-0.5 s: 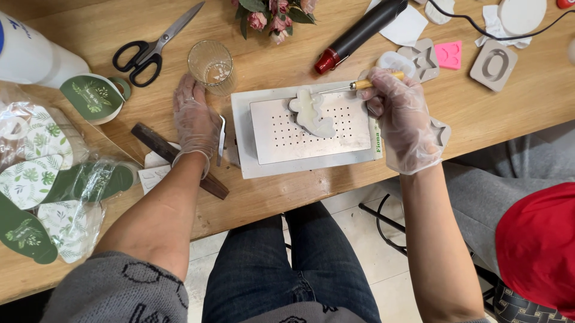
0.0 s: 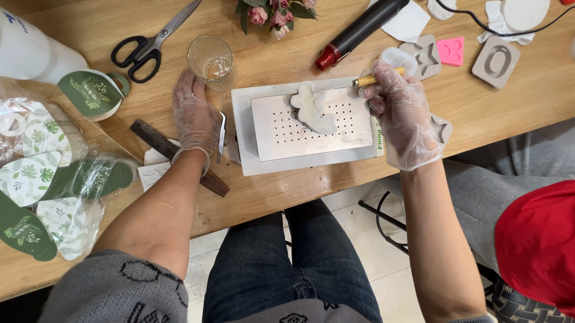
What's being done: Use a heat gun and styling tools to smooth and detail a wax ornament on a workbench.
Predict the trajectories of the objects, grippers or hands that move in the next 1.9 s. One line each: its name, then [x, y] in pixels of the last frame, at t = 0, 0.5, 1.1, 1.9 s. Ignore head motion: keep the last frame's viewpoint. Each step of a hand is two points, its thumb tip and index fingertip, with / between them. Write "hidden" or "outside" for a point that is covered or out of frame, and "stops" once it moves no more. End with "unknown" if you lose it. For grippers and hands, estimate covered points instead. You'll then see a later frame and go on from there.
wooden-handled metal styling tool: [362, 82] [360, 82] [365, 93] [376, 99]
right hand: [380, 61]/[378, 77] [376, 61]/[377, 76] [379, 72]/[382, 85] [395, 92]/[392, 97]

